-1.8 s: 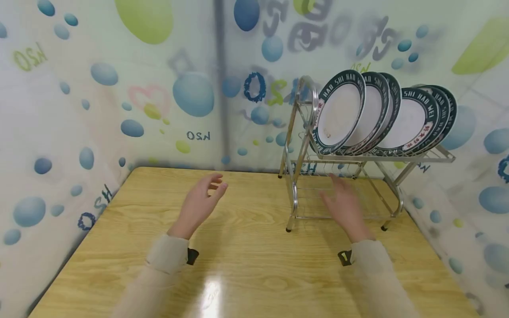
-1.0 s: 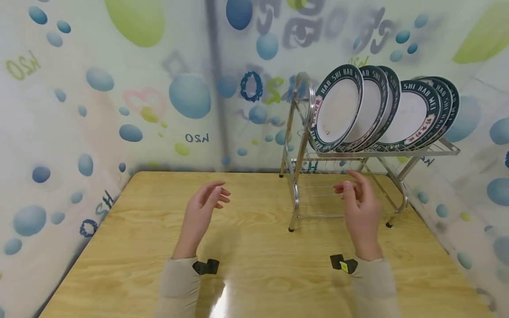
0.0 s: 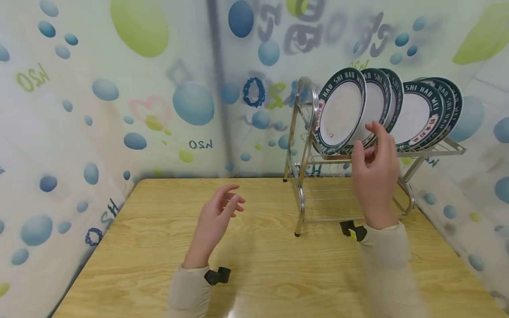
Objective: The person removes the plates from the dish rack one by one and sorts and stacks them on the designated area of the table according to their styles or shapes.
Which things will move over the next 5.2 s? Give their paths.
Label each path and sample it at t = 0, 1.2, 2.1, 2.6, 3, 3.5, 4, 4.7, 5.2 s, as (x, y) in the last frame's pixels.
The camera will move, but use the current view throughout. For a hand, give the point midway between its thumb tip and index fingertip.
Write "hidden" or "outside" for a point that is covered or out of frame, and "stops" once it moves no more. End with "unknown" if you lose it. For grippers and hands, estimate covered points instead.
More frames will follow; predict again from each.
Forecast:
white plate with green lettered rim: (340, 111) (338, 110) (366, 91) (408, 86) (410, 88) (357, 120) (332, 132) (317, 136) (317, 140)
left hand: (236, 192) (277, 194) (273, 189) (273, 188) (298, 160) (293, 155) (292, 155) (284, 156) (286, 158)
right hand: (362, 132) (354, 112) (385, 109) (418, 125) (419, 128) (368, 155) (346, 162) (330, 164) (331, 166)

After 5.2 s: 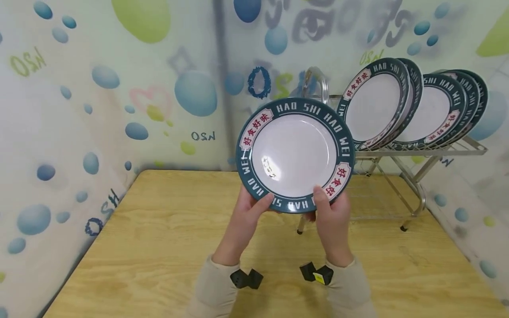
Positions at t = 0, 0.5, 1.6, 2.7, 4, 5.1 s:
white plate with green lettered rim: (295, 155) (293, 151) (282, 154) (266, 154) (241, 161) (204, 166)
left hand: (262, 180) (263, 181) (249, 177) (234, 172) (210, 170) (181, 172)
right hand: (312, 183) (311, 182) (300, 184) (306, 190) (326, 171) (337, 169)

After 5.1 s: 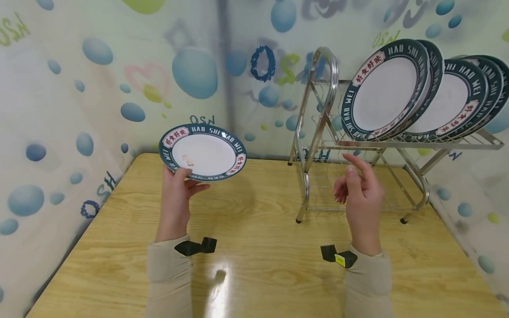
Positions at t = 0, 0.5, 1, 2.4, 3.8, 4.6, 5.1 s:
white plate with green lettered rim: (203, 153) (186, 157) (174, 164) (166, 173) (159, 182) (157, 188) (156, 189)
left hand: (178, 159) (163, 164) (152, 171) (149, 179) (145, 187) (143, 193) (140, 197)
right hand: (344, 161) (352, 161) (375, 161) (418, 126) (413, 95) (398, 102) (405, 103)

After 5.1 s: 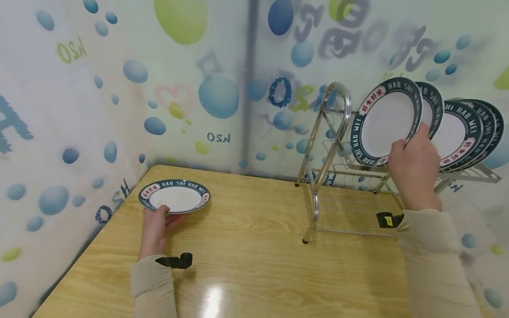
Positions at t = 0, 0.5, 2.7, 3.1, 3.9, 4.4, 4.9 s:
white plate with green lettered rim: (387, 122) (388, 122) hidden (437, 123) (423, 142) (415, 149) (405, 150)
left hand: (156, 204) (145, 210) (134, 198) (138, 189) (154, 173) (157, 173) (168, 170)

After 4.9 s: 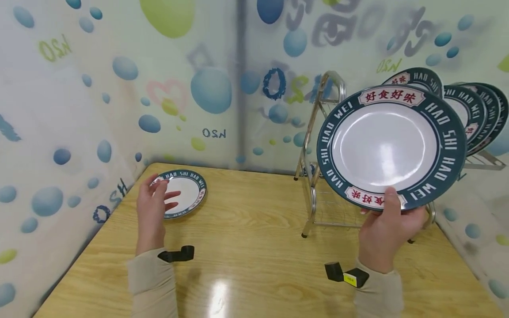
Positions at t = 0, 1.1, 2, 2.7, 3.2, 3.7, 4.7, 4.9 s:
white plate with green lettered rim: (389, 148) (359, 150) (328, 157) (314, 161) (304, 165) (294, 169) (280, 176) (280, 176)
left hand: (156, 177) (199, 172) (220, 183) (241, 190) (248, 192) (253, 192) (246, 185) (245, 185)
right hand: (395, 181) (373, 179) (348, 182) (338, 183) (331, 184) (321, 186) (309, 188) (310, 187)

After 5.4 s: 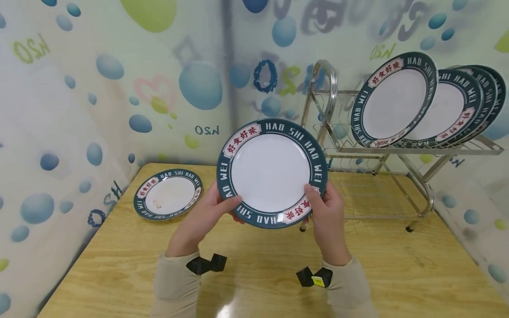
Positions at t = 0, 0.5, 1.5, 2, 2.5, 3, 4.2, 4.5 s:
white plate with green lettered rim: (272, 173) (268, 176) (253, 176) (246, 176) (237, 170) (222, 165) (191, 159) (189, 160)
left hand: (234, 183) (228, 179) (215, 176) (209, 174) (199, 171) (187, 167) (161, 164) (159, 164)
right hand: (304, 180) (300, 179) (292, 187) (286, 189) (289, 183) (316, 175) (388, 159) (399, 152)

